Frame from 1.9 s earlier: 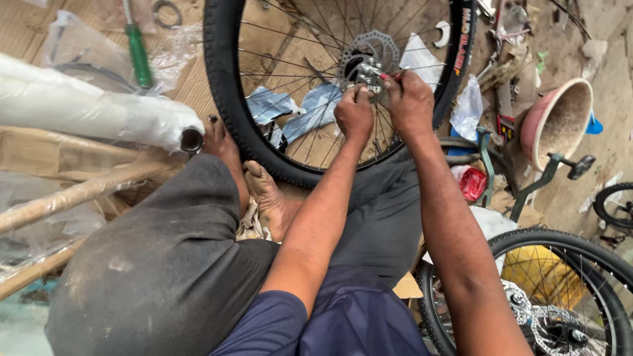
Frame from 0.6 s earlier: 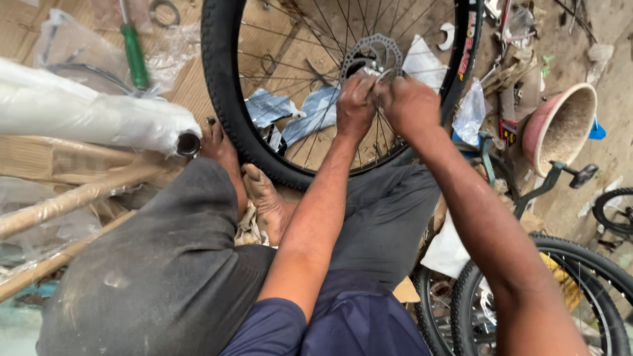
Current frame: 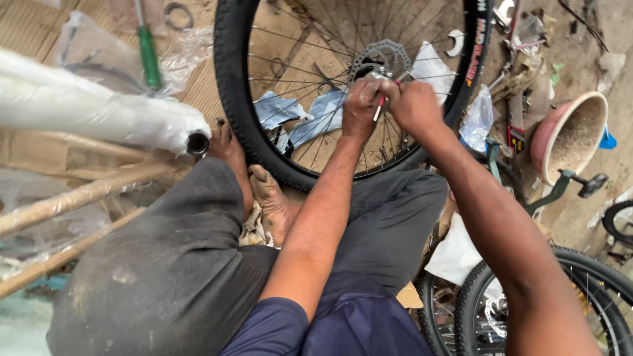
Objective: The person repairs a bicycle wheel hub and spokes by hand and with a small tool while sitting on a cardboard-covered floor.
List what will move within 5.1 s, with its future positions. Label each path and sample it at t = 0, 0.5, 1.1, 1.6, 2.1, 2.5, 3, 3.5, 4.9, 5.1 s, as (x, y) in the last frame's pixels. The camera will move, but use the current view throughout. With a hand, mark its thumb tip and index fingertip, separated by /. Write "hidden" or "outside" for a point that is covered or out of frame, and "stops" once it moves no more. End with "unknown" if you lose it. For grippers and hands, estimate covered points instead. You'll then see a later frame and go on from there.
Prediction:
red three-way hex wrench: (384, 98) (383, 95) hidden hidden (383, 89) (402, 89) (391, 97) (393, 109) hidden hidden
left hand: (381, 89)/(380, 79) (384, 95)/(383, 82) (375, 91)/(377, 82) (373, 90)/(375, 83) (352, 92)/(348, 73) (371, 101)/(374, 94) (365, 93)/(367, 90) (366, 91)/(354, 69) (366, 96)/(344, 71) (368, 94)/(343, 72)
right hand: (386, 80)/(395, 95) (389, 102)/(394, 97) (381, 96)/(385, 94) (389, 95)/(392, 90) (390, 93)/(391, 89) (386, 97)/(397, 106) (393, 96)/(397, 94) (401, 107)/(408, 100) (384, 113)/(375, 109) (377, 98)/(372, 92)

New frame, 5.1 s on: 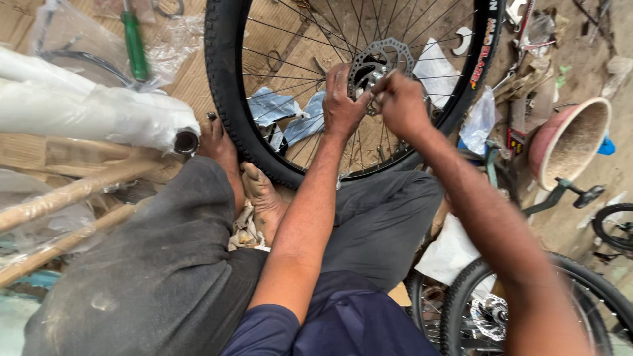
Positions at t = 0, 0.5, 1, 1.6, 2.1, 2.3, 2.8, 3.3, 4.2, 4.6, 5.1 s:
red three-way hex wrench: hidden (400, 96) (391, 103) (381, 111) (389, 105) hidden hidden hidden (400, 97) (387, 94) (392, 96)
left hand: (374, 91)/(350, 66) (370, 94)/(358, 70) (370, 90)/(353, 67) (367, 88)/(345, 53) (375, 89)/(351, 64) (377, 90)/(353, 63) (376, 90)/(352, 62) (372, 86)/(354, 63) (374, 89)/(372, 78) (380, 92)/(378, 85) (372, 92)/(376, 82)
right hand: (383, 96)/(378, 90) (385, 94)/(388, 89) (393, 103)/(388, 96) (397, 98)/(391, 102) (391, 107)/(387, 91) (393, 105)/(390, 89) (390, 104)/(381, 87) (379, 97)/(379, 87) (391, 80)/(403, 65) (389, 75)/(390, 68) (420, 92)/(447, 80)

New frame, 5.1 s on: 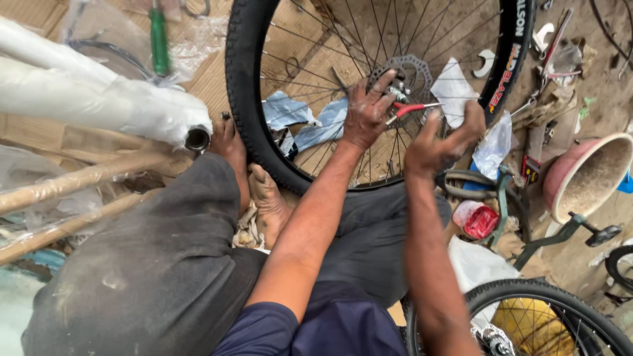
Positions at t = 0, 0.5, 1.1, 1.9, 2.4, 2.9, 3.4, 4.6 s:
red three-way hex wrench: (405, 109) (394, 109) (394, 110) (395, 112) (394, 115) (394, 118) (393, 120) (419, 96)
left hand: (385, 104)/(390, 95) (391, 108)/(389, 94) (386, 101)/(382, 77) (381, 101)/(382, 72) (384, 103)/(381, 69) (377, 100)/(376, 67) (378, 97)/(362, 64) (394, 106)/(400, 82)
right hand: (433, 107)/(460, 97) (400, 117)/(400, 109) (397, 104)/(400, 106) (393, 117)/(398, 108) (396, 113)/(399, 106) (389, 108)/(397, 107) (399, 106)/(396, 109) (423, 89)/(426, 86)

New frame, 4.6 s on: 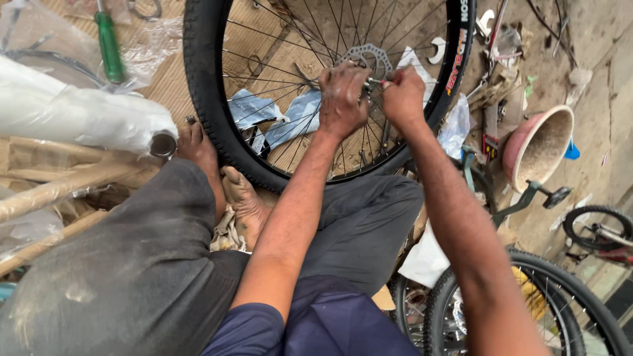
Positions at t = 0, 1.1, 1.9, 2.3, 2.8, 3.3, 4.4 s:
red three-way hex wrench: (387, 85) (388, 93) (383, 103) (375, 102) (377, 101) (381, 96) (352, 208)
left hand: (363, 96)/(367, 72) (366, 89)/(373, 81) (365, 91)/(372, 70) (362, 89)/(370, 70) (376, 95)/(374, 90) (368, 92)/(370, 66) (325, 71)/(332, 66)
right hand: (390, 78)/(391, 75) (393, 88)/(392, 95) (385, 109)/(389, 103) (382, 118)/(379, 109) (380, 94)/(378, 95) (380, 109)/(377, 100) (350, 218)/(351, 212)

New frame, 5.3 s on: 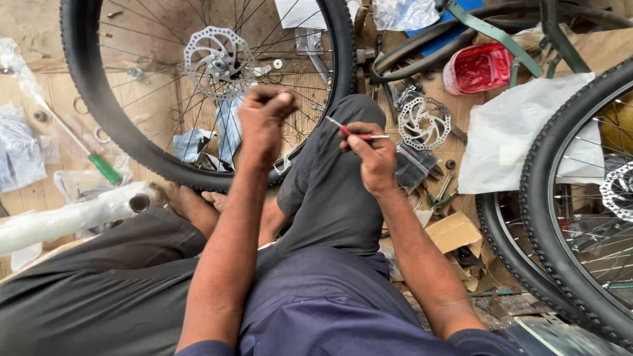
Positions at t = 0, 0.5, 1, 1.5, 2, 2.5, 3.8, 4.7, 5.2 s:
red three-way hex wrench: (350, 134) (354, 144) (359, 148) (372, 142) (482, 102) (461, 90) (448, 97) (264, 78) (259, 77)
left hand: (285, 96)/(278, 93) (319, 116)/(326, 106) (330, 125)/(333, 112) (300, 100)/(326, 94) (240, 95)/(251, 96) (240, 95)/(245, 94) (239, 105)/(241, 105) (267, 108)/(268, 103) (264, 107)/(267, 101)
right hand: (353, 138)/(350, 128) (350, 146)/(351, 136) (361, 149)/(362, 138) (379, 140)/(376, 130) (480, 104)/(482, 98) (461, 90)/(462, 86) (451, 90)/(448, 86) (266, 83)/(260, 76) (263, 79)/(257, 74)

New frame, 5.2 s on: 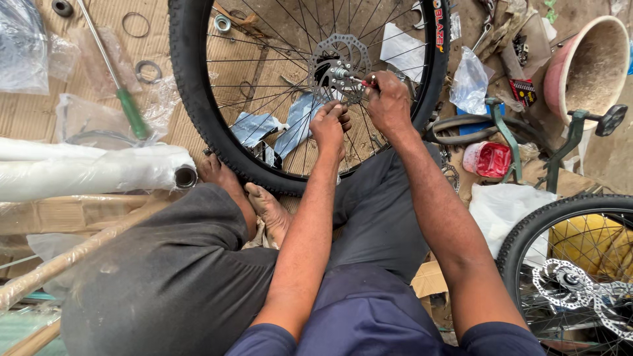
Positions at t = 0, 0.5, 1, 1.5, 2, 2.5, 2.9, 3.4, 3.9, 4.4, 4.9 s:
red three-way hex wrench: (371, 84) (390, 103) (435, 152) (451, 177) (463, 183) (439, 172) (446, 172) (445, 171) (450, 167) (453, 191) (450, 188)
small metal bolt: hidden hidden (445, 126) (470, 160) (472, 159) (467, 151) (464, 166) (461, 168) (470, 161) (491, 167) (486, 166)
left hand: (339, 106)/(339, 101) (364, 102)/(372, 96) (438, 142)/(445, 132) (462, 174)/(469, 165) (466, 174)/(476, 172) (451, 165)/(452, 157) (449, 174)/(448, 166) (448, 172)/(445, 166) (454, 169)/(453, 159) (471, 176)/(475, 180) (468, 174)/(472, 180)
right hand: (372, 88)/(370, 81) (395, 103)/(393, 94) (445, 151)/(436, 144) (464, 176)/(460, 166) (457, 189)/(469, 178) (486, 190)/(490, 186) (501, 167)/(491, 167) (483, 168)/(474, 168) (494, 168)/(490, 170) (494, 176)/(504, 178) (491, 170)/(498, 171)

